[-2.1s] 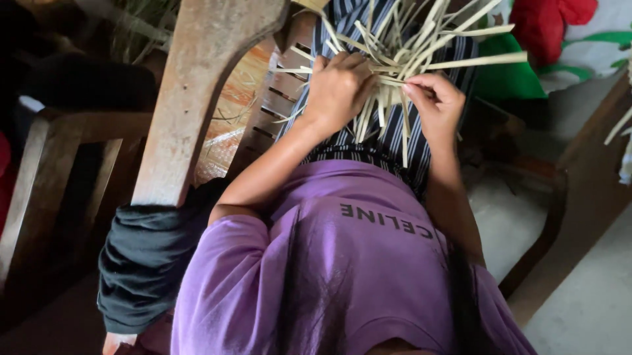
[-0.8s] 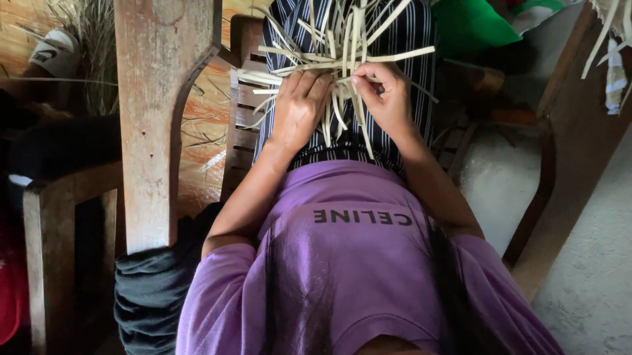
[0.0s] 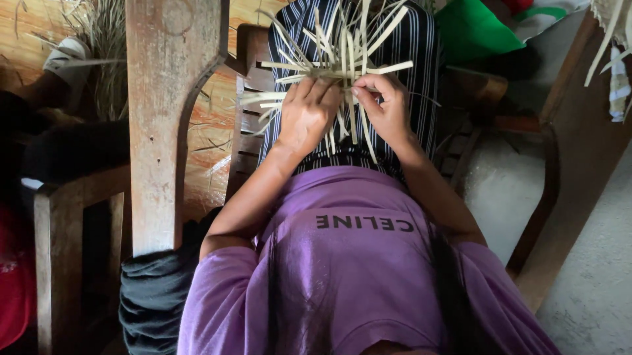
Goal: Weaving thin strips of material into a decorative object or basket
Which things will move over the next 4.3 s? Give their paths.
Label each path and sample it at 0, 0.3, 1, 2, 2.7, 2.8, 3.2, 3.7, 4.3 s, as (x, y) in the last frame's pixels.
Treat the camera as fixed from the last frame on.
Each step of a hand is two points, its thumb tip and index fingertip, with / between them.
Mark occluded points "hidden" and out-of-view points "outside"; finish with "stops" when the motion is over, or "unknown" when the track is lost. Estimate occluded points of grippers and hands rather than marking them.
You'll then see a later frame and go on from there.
partly woven straw basket: (341, 71) (341, 74) (340, 78) (350, 74) (352, 75) (353, 73) (354, 70) (355, 73) (349, 69)
left hand: (337, 88)/(335, 91) (337, 85)/(332, 85) (340, 95)/(338, 105) (344, 99)/(341, 96) (349, 97)/(345, 95) (350, 94)/(342, 91) (351, 96)/(345, 92) (361, 100)/(358, 97) (349, 91)/(355, 92)
right hand: (352, 86)/(354, 84) (354, 88)/(355, 90) (357, 89)/(356, 91) (349, 103)/(348, 104) (348, 110)/(349, 109) (350, 111)/(357, 107) (354, 107)/(352, 106) (363, 94)/(356, 95) (354, 79)/(355, 84)

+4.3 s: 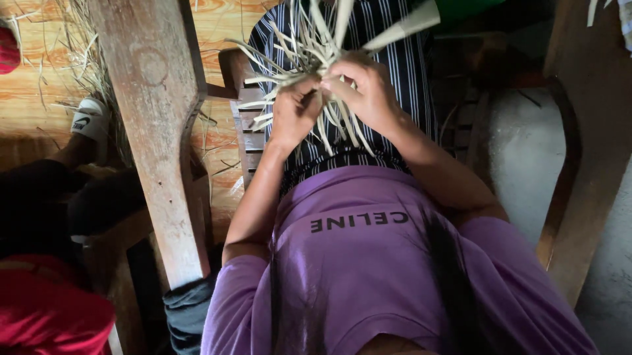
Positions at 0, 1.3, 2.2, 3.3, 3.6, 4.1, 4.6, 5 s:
left hand: (324, 91)/(330, 92) (324, 93)/(323, 101) (335, 99)/(336, 86) (325, 83)/(324, 95) (327, 85)/(324, 100) (339, 93)/(338, 96) (342, 93)/(339, 79) (342, 97)/(338, 81)
right hand: (325, 79)/(328, 84) (336, 109)/(334, 112) (334, 82)/(330, 77) (333, 113)/(342, 102) (336, 106)/(340, 105) (342, 89)/(340, 93) (355, 70)/(341, 75) (336, 82)/(340, 77)

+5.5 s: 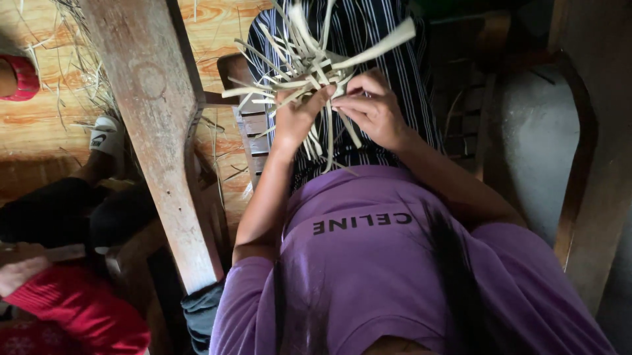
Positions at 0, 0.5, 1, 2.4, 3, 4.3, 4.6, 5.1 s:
partly woven straw basket: (318, 77) (316, 76) (316, 82) (307, 93) (302, 89) (299, 79) stops
left hand: (334, 89)/(333, 81) (336, 96)/(326, 82) (335, 100)/(331, 88) (299, 92)/(304, 82) (297, 109)/(291, 103) (300, 100)/(301, 103) (268, 103)/(276, 87) (309, 102)/(305, 100)
right hand: (335, 107)/(334, 100) (339, 88)/(336, 70) (344, 90)/(344, 89) (328, 101)/(318, 96) (326, 96)/(314, 95) (322, 88)/(312, 84) stops

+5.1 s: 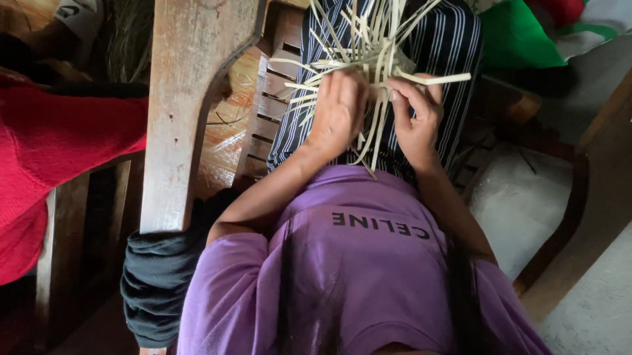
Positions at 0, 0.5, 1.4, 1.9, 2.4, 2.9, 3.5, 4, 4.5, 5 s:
partly woven straw basket: (373, 69) (380, 71) (379, 67) (379, 60) (383, 46) (384, 56) (369, 51) (372, 61) (376, 69) (387, 33)
left hand: (366, 96)/(364, 92) (367, 85)/(369, 93) (369, 77)/(365, 87) (368, 76)/(363, 84) (375, 69)/(374, 75) (377, 76)/(381, 77) (365, 78)/(370, 75) (375, 83)/(373, 76) (381, 83)/(383, 79) (383, 63)/(391, 59)
right hand: (396, 89)/(389, 79) (403, 88)/(396, 77) (407, 81)/(412, 74) (385, 90)/(401, 52) (404, 84)/(408, 79) (383, 80)/(381, 80) (366, 98)/(365, 91) (376, 75)/(377, 69) (381, 79)/(386, 71) (393, 73)/(390, 67)

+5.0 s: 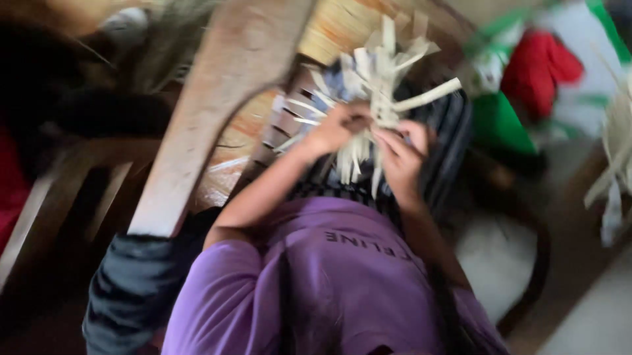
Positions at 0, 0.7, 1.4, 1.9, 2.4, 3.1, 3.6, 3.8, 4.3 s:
partly woven straw basket: (375, 104) (362, 114) (360, 117) (356, 115) (353, 121) (351, 117) (355, 117) (353, 115) (358, 108)
left hand: (369, 125)/(376, 124) (363, 126)/(358, 131) (365, 134)/(363, 136) (361, 129)/(357, 136) (359, 139)/(352, 139) (359, 141)/(362, 137) (362, 130)/(364, 133) (362, 127)/(362, 135) (348, 111)/(342, 121)
right hand: (376, 136)/(375, 131) (368, 135)/(361, 132) (363, 126)/(369, 121) (355, 146)/(352, 143) (364, 130)/(361, 129) (368, 133)/(361, 137) (372, 124)/(369, 122) (373, 124)/(373, 125) (311, 161)/(308, 158)

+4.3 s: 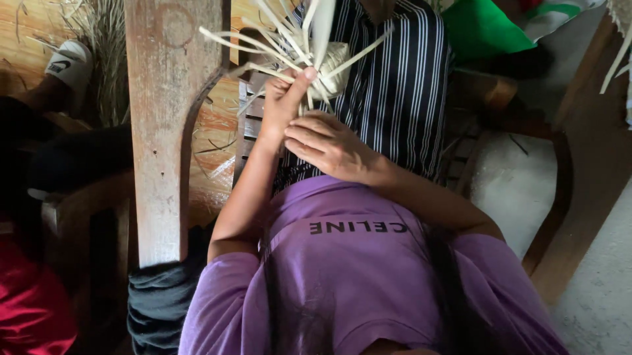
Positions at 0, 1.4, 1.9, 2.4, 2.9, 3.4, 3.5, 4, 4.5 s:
partly woven straw basket: (321, 69) (314, 77) (316, 73) (325, 79) stops
left hand: (313, 76)/(312, 89) (272, 52)/(285, 68) (302, 76)/(296, 70) (309, 97)/(311, 98) (307, 96)/(314, 95) (316, 96)/(317, 95) (323, 93)/(322, 93) (310, 90)/(310, 99) (317, 93)/(316, 92)
right hand: (291, 143)/(286, 142) (340, 74)/(328, 68) (342, 77)/(325, 73) (330, 113)/(339, 51) (324, 109)/(335, 60) (375, 69)/(383, 55) (365, 69)/(370, 54) (343, 78)/(343, 58) (340, 96)/(331, 85)

